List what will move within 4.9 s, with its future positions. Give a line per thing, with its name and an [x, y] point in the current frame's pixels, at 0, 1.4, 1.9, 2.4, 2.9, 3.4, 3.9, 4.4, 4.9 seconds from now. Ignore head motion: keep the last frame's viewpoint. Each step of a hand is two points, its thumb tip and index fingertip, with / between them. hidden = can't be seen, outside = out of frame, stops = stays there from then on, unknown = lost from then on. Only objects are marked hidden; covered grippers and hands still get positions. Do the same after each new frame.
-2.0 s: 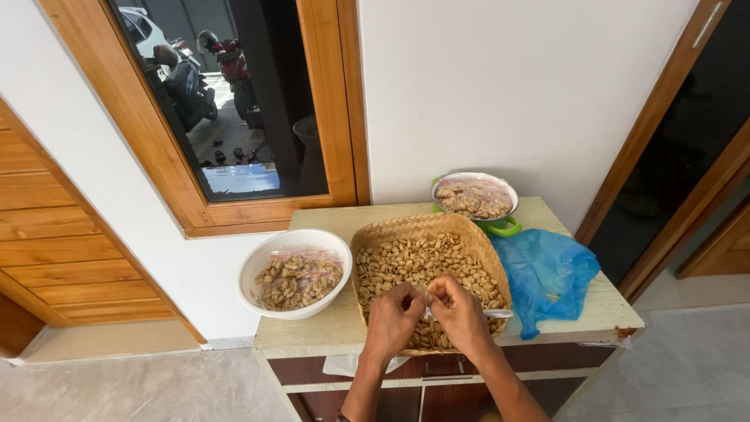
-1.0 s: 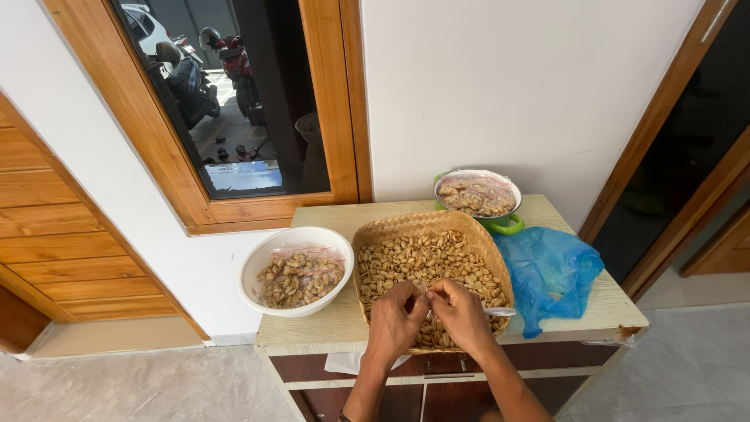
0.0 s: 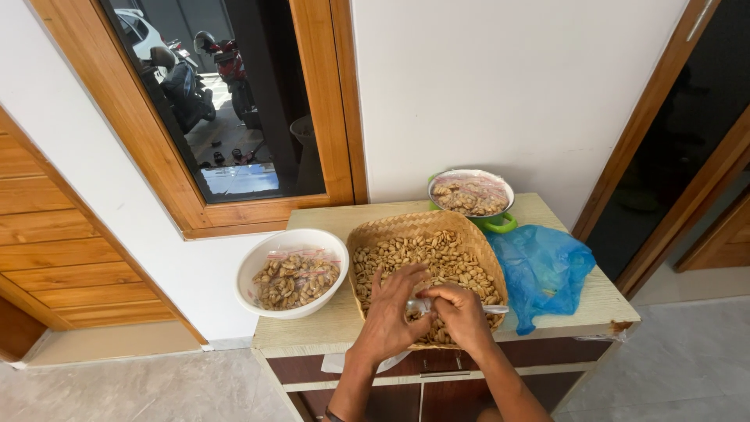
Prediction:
small clear plastic bag: [420, 306] [409, 294] [396, 287] [397, 289] [399, 290] [400, 292] [406, 295] stops
metal spoon: [485, 308] [485, 308] [473, 288] [451, 300] [452, 307] [454, 288] [392, 304] [384, 306] [358, 315]
left hand: [431, 317]/[431, 274] [417, 304]/[407, 271] [407, 294]/[394, 265] [411, 298]/[398, 269] [416, 301]/[402, 267] [415, 304]/[401, 269] [420, 307]/[404, 271] stops
right hand: [435, 300]/[418, 294] [474, 292]/[476, 274] [504, 266]/[509, 275] [484, 269]/[484, 286] [484, 273]/[481, 288] [507, 244]/[502, 260] [463, 229]/[462, 245] [461, 227]/[461, 246] [424, 254]/[433, 268]

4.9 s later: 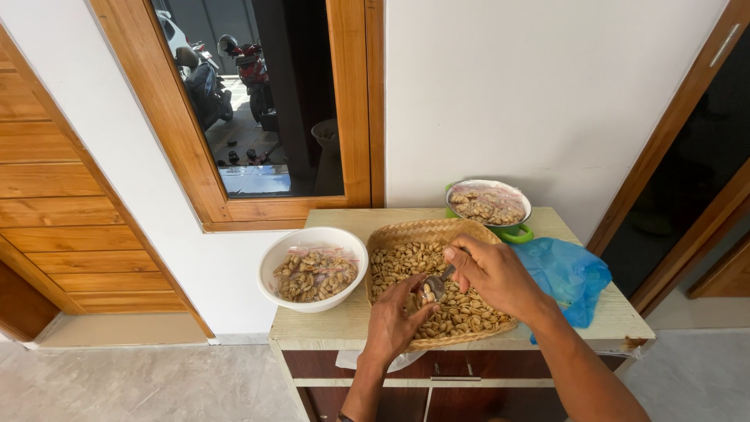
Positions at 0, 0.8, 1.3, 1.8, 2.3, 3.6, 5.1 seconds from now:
small clear plastic bag: [425, 297] [421, 284] [420, 309] [421, 300] [424, 303] [436, 312] [442, 309]
metal spoon: [445, 275] [480, 273] [450, 297] [471, 289] [475, 293] [483, 296] [489, 301]
left hand: [438, 310]/[424, 277] [432, 296]/[415, 260] [420, 304]/[416, 299] [402, 300]/[407, 291] [400, 302]/[407, 301] [427, 302]/[432, 305] [428, 300]/[428, 296]
right hand: [447, 255]/[454, 270] [506, 258]/[496, 269] [458, 279]/[455, 292] [496, 272]/[490, 282] [508, 268]/[496, 283] [504, 270]/[494, 286] [510, 284]/[502, 291]

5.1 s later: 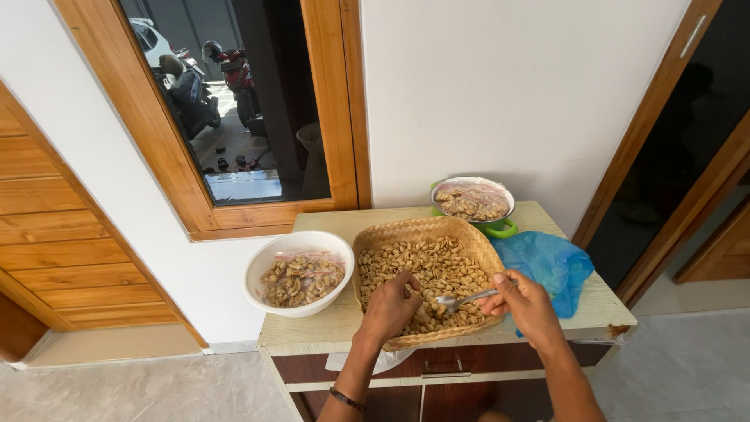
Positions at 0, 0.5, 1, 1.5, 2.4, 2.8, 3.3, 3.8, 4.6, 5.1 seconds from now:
small clear plastic bag: [430, 307] [426, 305] [425, 307] [411, 299] [411, 299] [424, 304] [422, 302] [425, 308] [428, 305] [426, 295]
metal spoon: [471, 298] [462, 292] [449, 286] [473, 293] stops
left hand: [416, 299]/[417, 294] [412, 296]/[416, 285] [410, 293]/[416, 285] [405, 287]/[408, 278] [404, 286]/[404, 282] [420, 299]/[427, 285] [416, 298]/[420, 284] [427, 295]/[427, 298] [425, 297]/[424, 301] [431, 306]/[432, 290]
right hand: [496, 279]/[489, 287] [497, 276]/[486, 287] [480, 287]/[469, 293] [492, 288]/[502, 267] [415, 310]/[414, 308] [430, 301]/[424, 292] [432, 299]/[432, 297] [430, 300]/[430, 297] [429, 300]/[432, 304] [435, 293]/[438, 296]

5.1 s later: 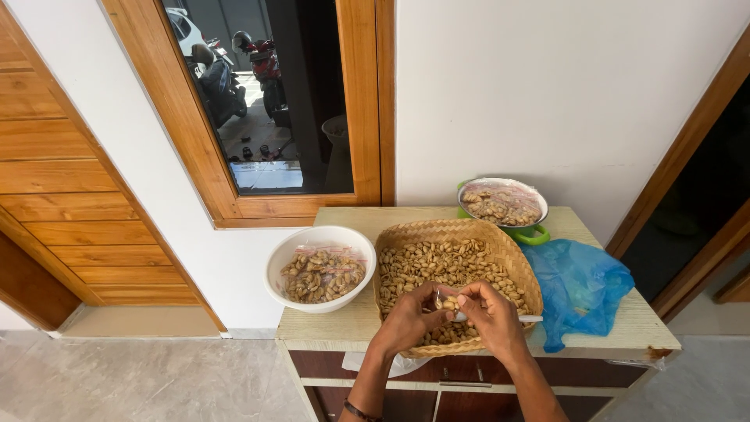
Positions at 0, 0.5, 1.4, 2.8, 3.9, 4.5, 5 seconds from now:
right hand: [458, 299]/[460, 303] [457, 307]/[458, 291] [452, 312]/[452, 302] [454, 313]/[453, 299] [458, 308]/[456, 302] [457, 312]/[458, 294] [463, 308]/[464, 287]

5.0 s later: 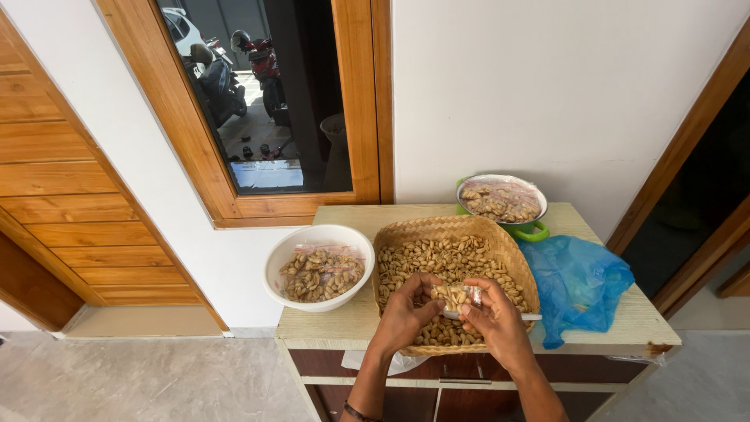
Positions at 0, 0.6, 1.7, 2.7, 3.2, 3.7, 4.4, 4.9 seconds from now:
small clear plastic bag: [454, 298] [452, 301] [454, 303] [453, 319] [456, 321] [455, 305] [367, 245] [326, 255]
left hand: [443, 302]/[443, 288] [443, 300]/[441, 281] [447, 309]/[448, 291] [450, 313]/[452, 294] [453, 315]/[454, 297] [447, 302]/[443, 300] [358, 242]/[356, 233] [315, 243]/[321, 248]
right hand: [462, 307]/[463, 285] [456, 311]/[461, 279] [458, 311]/[461, 287] [459, 313]/[458, 314] [462, 315]/[459, 314] [458, 312]/[460, 292] [465, 308]/[467, 283] [461, 308]/[462, 286]

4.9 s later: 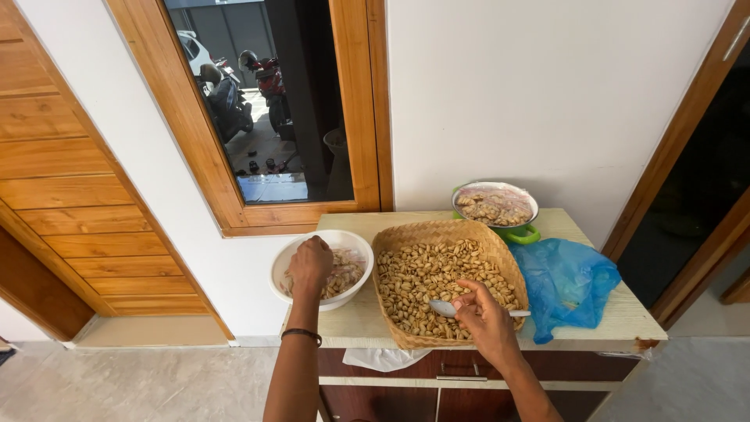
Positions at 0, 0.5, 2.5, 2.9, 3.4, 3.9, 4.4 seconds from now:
blue plastic bag: [565, 282] [565, 282] [565, 282] [562, 280] [558, 269] stops
left hand: [319, 246]/[325, 252] [365, 264]/[345, 245] unknown
right hand: [456, 304]/[457, 284] [452, 303]/[450, 289] [585, 291]/[577, 280] [575, 300]/[573, 282] [561, 291]/[564, 263] [590, 283]/[590, 269] [588, 275]/[582, 258]

